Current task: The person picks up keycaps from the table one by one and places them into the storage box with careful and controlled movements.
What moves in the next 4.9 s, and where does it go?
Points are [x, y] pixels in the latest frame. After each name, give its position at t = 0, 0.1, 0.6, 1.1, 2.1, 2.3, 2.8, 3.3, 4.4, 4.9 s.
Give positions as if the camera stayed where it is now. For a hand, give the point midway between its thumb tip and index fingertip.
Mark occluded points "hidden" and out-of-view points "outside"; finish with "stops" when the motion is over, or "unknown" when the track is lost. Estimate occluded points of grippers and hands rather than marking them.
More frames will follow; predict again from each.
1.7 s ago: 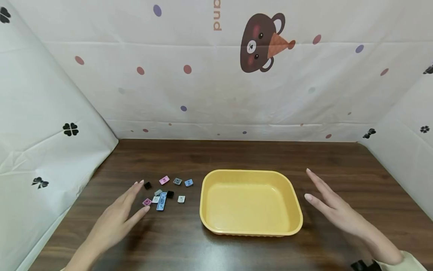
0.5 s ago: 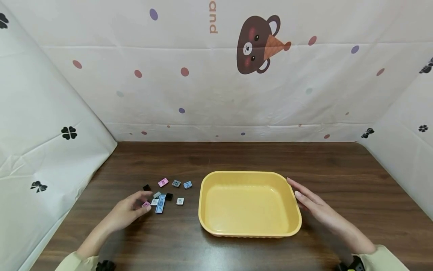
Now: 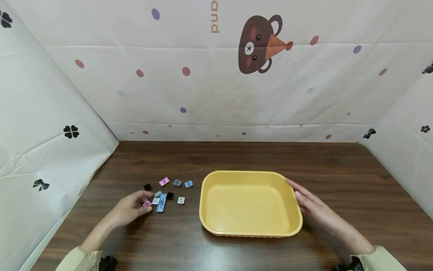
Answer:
pink square keycap: [147, 203] [147, 203] [147, 204] [148, 204] [163, 199] [167, 198] [180, 197] [194, 195] [222, 194] [232, 198]
left hand: [152, 204] [152, 205] [151, 207] [152, 207] [167, 200] [171, 200] [184, 199] [199, 197] [228, 196] [238, 201]

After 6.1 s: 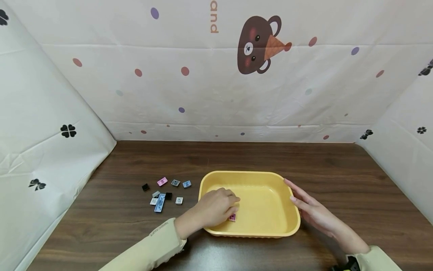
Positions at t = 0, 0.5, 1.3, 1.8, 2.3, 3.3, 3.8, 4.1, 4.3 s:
left hand: [241, 207] [241, 207] [223, 201] [206, 197] [189, 195] [165, 191] [159, 188] stops

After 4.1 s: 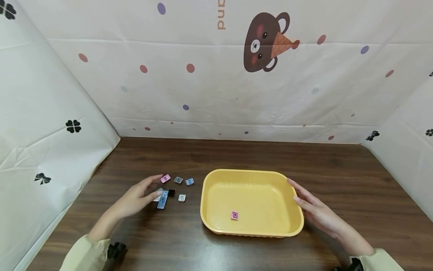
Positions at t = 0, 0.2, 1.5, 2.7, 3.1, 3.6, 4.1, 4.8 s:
gray square keycap: [160, 190] [160, 190] [160, 190] [159, 196] [159, 196] [160, 194] [167, 193] [184, 190]
white square keycap: [156, 199] [156, 199] [156, 201] [153, 208] stops
left hand: [161, 185] [162, 186] [161, 195] [161, 199] [161, 201] [162, 198] [169, 196] [187, 194]

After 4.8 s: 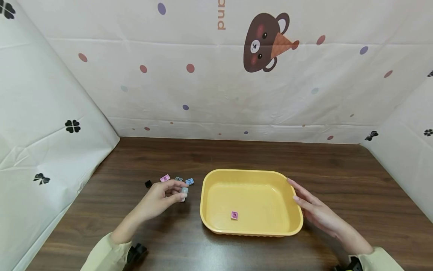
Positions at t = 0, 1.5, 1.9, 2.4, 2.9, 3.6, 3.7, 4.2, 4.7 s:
gray square keycap: [184, 190] [221, 189] [231, 191] [241, 195] [243, 199] [243, 209] stops
left hand: [187, 194] [225, 192] [235, 194] [244, 198] [248, 203] [248, 202] [248, 201] [249, 201] [246, 202]

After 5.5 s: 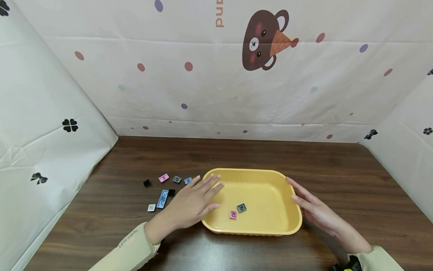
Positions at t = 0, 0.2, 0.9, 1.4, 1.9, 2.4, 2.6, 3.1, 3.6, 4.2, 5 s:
long blue keycap: [162, 199] [162, 199] [162, 199] [162, 199] [162, 199] [162, 199] [162, 199] [162, 199] [163, 199] [165, 196] [172, 193]
left hand: [222, 196] [217, 194] [196, 193] [181, 190] [170, 187] [164, 186] [163, 187] [164, 194] [164, 198] [162, 203] [167, 201]

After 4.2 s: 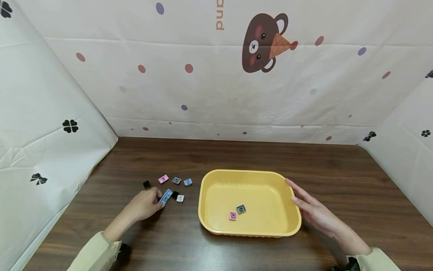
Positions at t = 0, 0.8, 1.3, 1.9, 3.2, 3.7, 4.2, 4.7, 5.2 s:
long blue keycap: [165, 197] [171, 194] [183, 190] [195, 190] [227, 191] [237, 195] [239, 198] stops
left hand: [162, 204] [167, 202] [179, 198] [192, 197] [224, 197] [233, 200] [237, 203] [236, 200] [241, 196]

